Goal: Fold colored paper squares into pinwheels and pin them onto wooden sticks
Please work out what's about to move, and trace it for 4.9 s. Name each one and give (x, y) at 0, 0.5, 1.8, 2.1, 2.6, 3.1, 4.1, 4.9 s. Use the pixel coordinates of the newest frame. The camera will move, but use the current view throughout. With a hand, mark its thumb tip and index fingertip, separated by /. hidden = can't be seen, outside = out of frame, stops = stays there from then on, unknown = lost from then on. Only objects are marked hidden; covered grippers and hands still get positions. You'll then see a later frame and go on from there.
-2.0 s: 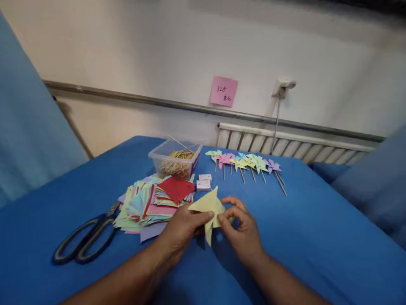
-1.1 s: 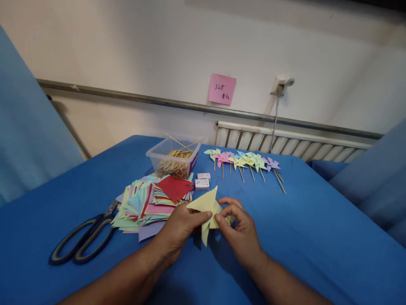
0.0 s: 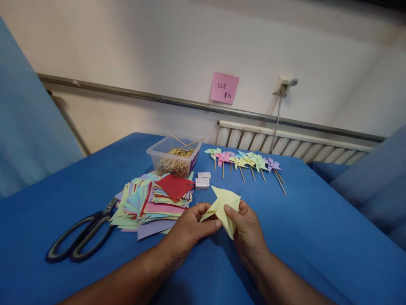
yellow paper pinwheel: (223, 208) (225, 209) (219, 213) (219, 214) (218, 213) (204, 200) (213, 209) (214, 209)
left hand: (223, 221)/(222, 215) (223, 215)/(223, 214) (218, 214)/(216, 212) (218, 216)/(216, 217) (219, 212)/(221, 208) (203, 198)/(207, 191) (215, 213)/(217, 205) (216, 212)/(215, 213)
right hand: (225, 206)/(227, 199) (227, 206)/(230, 199) (226, 211)/(227, 203) (222, 211)/(226, 202) (220, 211)/(227, 204) (217, 218)/(228, 202) (217, 217)/(220, 223) (215, 218)/(220, 224)

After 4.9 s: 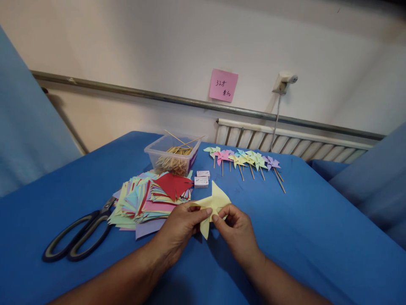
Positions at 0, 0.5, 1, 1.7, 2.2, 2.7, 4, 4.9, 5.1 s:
yellow paper pinwheel: (212, 208) (212, 207) (213, 210) (212, 209) (213, 212) (213, 211) (212, 216) (203, 205) (205, 206)
left hand: (214, 210)/(213, 212) (213, 209)/(213, 213) (215, 211)/(217, 205) (213, 208)/(216, 205) (214, 210)/(214, 211) (215, 209)/(213, 209) (215, 214)/(218, 211) (204, 203)/(208, 205) (205, 204)/(210, 203)
right hand: (213, 217)/(218, 223) (213, 216)/(219, 222) (219, 214)/(220, 215) (236, 208)/(229, 206) (221, 217)/(220, 216) (218, 217)/(220, 215) (219, 216)/(218, 220) (219, 228)/(212, 213) (210, 233)/(203, 226)

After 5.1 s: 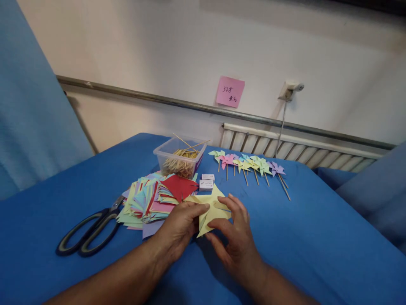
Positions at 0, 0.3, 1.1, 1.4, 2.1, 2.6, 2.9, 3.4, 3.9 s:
yellow paper pinwheel: (211, 208) (215, 210) (216, 213) (214, 213) (218, 226) (223, 214) (222, 215) (220, 212) (217, 220)
left hand: (211, 206)/(216, 205) (217, 210)/(217, 214) (219, 211)/(216, 220) (219, 211)/(215, 221) (222, 227)/(224, 227) (224, 214)/(225, 211) stops
right hand: (216, 235)/(210, 228) (225, 220)/(223, 222) (225, 219)/(224, 223) (224, 220)/(224, 224) (218, 220)/(221, 207) (229, 207)/(235, 203) (228, 210)/(231, 207) (224, 213)/(229, 205) (222, 218)/(225, 204)

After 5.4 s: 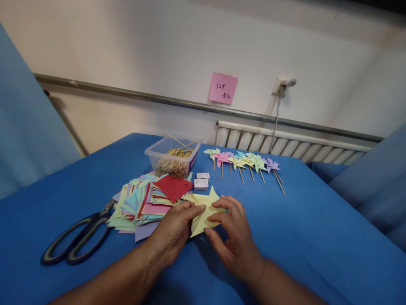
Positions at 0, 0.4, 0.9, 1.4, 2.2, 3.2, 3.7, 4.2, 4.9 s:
yellow paper pinwheel: (206, 210) (207, 210) (205, 209) (207, 211) (213, 215) (215, 214) (210, 213) (204, 207) (209, 210)
left hand: (207, 206)/(206, 207) (209, 206)/(208, 209) (207, 205)/(207, 207) (212, 209)/(210, 216) (213, 215)/(210, 220) (214, 212)/(214, 215) (212, 209)/(213, 216) (204, 203)/(206, 203) (212, 211)/(211, 218)
right hand: (214, 230)/(210, 224) (213, 226)/(210, 228) (211, 232)/(205, 228) (216, 218)/(217, 223) (224, 209)/(225, 202) (221, 209)/(226, 203) (222, 210)/(225, 201) (209, 233)/(201, 219) (215, 219)/(217, 225)

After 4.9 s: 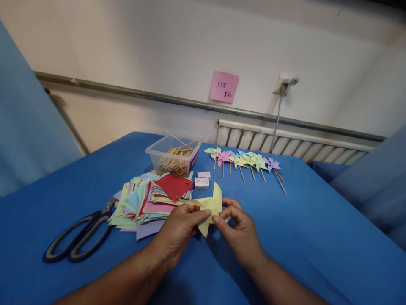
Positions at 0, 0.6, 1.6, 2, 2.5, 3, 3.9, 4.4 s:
yellow paper pinwheel: (209, 209) (211, 212) (208, 212) (213, 224) (216, 217) (216, 217) (192, 190) (195, 191)
small open pin box: hidden hidden hidden hidden hidden hidden (199, 216) (210, 215)
left hand: (213, 210)/(212, 217) (213, 212)/(205, 223) (210, 212)/(207, 220) (213, 225)/(210, 227) (215, 217)/(211, 222) (215, 216)/(208, 220) (192, 190)/(191, 194) (195, 192)/(194, 194)
right hand: (216, 218)/(218, 224) (213, 220)/(218, 227) (217, 216)/(219, 215) (214, 220)/(218, 206) (217, 213)/(222, 204) (217, 212)/(220, 206) (212, 233)/(204, 233) (214, 221)/(207, 222)

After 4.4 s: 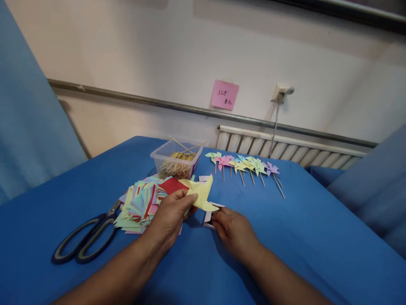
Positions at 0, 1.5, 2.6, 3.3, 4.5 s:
yellow paper pinwheel: (199, 194) (207, 202) (212, 207) (213, 208) (209, 202)
small open pin box: (213, 217) (223, 218) stops
left hand: (199, 195)/(198, 197) (205, 200)/(202, 207) (210, 207)/(208, 212) (212, 208)/(208, 213) (210, 203)/(204, 207)
right hand: (217, 223)/(210, 224) (225, 208)/(228, 213) (226, 206)/(227, 205) (228, 203)/(229, 203) (232, 202)/(234, 203)

